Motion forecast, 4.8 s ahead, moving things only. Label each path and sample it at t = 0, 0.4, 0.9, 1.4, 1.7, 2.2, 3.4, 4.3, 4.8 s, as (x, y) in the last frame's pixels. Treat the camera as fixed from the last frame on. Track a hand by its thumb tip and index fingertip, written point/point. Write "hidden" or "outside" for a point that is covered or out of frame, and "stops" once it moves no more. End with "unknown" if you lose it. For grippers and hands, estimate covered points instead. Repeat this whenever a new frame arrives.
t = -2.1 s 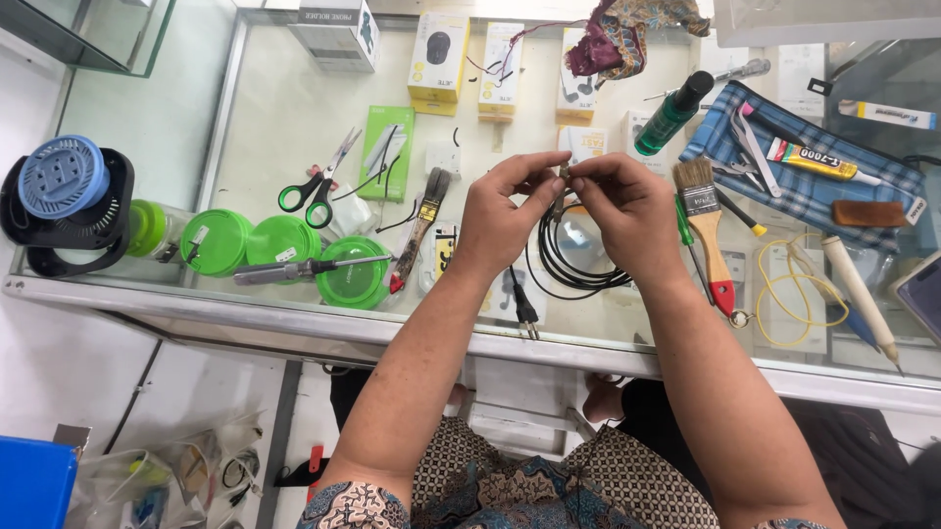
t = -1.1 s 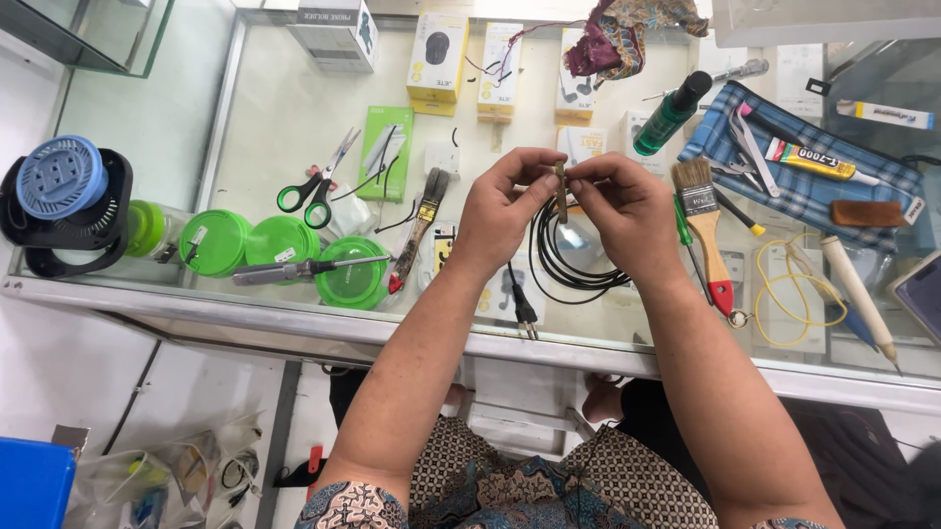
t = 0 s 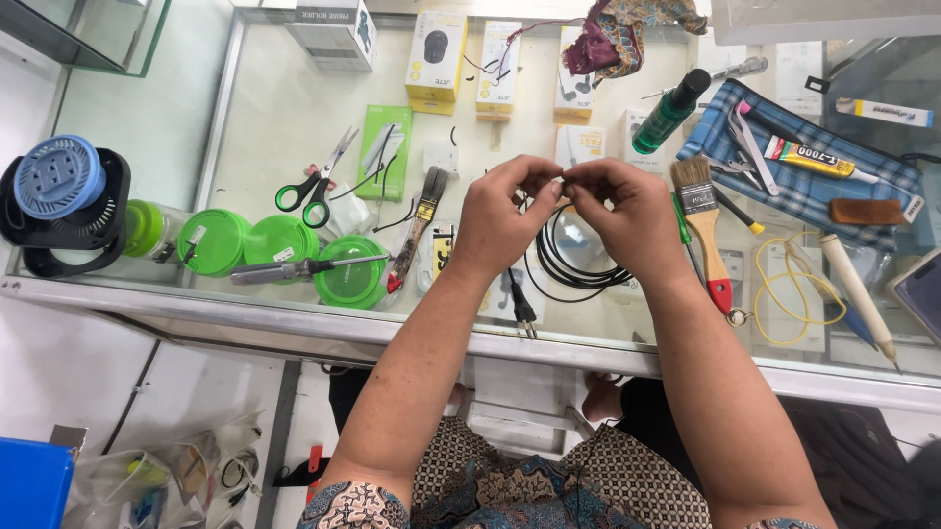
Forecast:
left hand: (556, 186)/(559, 172) (552, 186)/(553, 188) (544, 184)/(548, 186) (545, 180)/(547, 183) (553, 188)/(554, 181) (564, 198)/(558, 175) (560, 189)/(560, 193) stops

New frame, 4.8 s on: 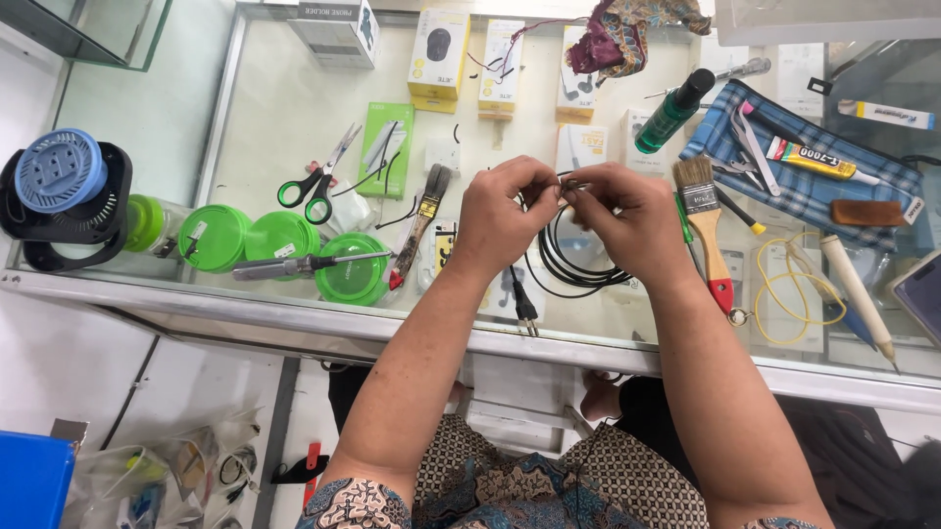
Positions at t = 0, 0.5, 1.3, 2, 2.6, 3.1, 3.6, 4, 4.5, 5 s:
right hand: (573, 193)/(566, 182) (572, 195)/(567, 179) (569, 191)/(566, 181) (581, 188)/(563, 180) (574, 189)/(566, 181) (572, 185)/(569, 176) (570, 195)/(590, 153) (581, 184)/(569, 181) (576, 181)/(572, 173) (574, 195)/(583, 137)

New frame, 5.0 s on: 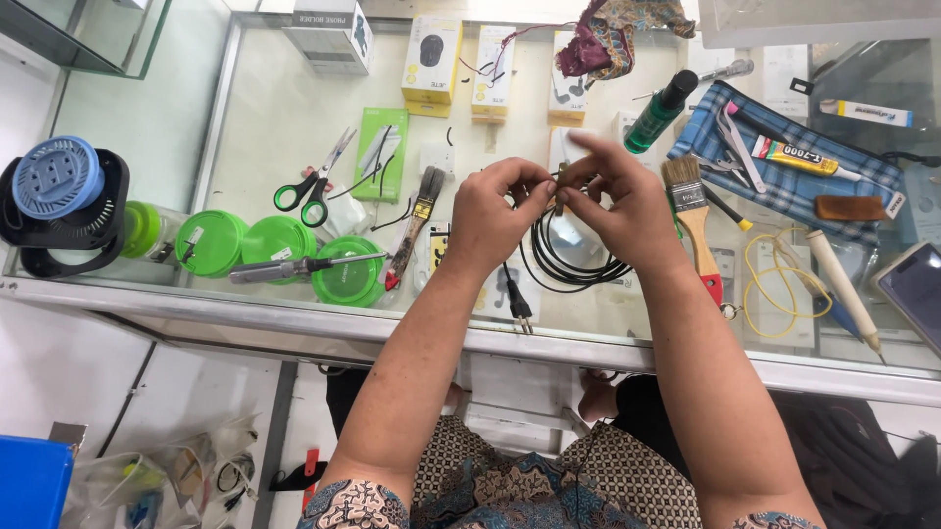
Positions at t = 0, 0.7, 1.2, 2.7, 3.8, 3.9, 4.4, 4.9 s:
small narrow brass-colored circuit strip: (560, 190) (562, 166) (560, 190) (560, 196) (587, 184) (585, 184) (585, 204) (571, 237)
left hand: (549, 183)/(547, 182) (550, 184)/(549, 182) (547, 184)/(548, 182) (548, 185)/(549, 184) (512, 165)/(527, 148) (490, 154)/(500, 137) (561, 166)/(514, 172) (496, 226)/(483, 236)
right hand: (564, 194)/(572, 136) (566, 187)/(583, 125) (563, 190)/(557, 181) (575, 182)/(558, 177) (589, 163)/(588, 136) (586, 161)/(578, 153) (603, 185)/(581, 175) (565, 223)/(555, 183)

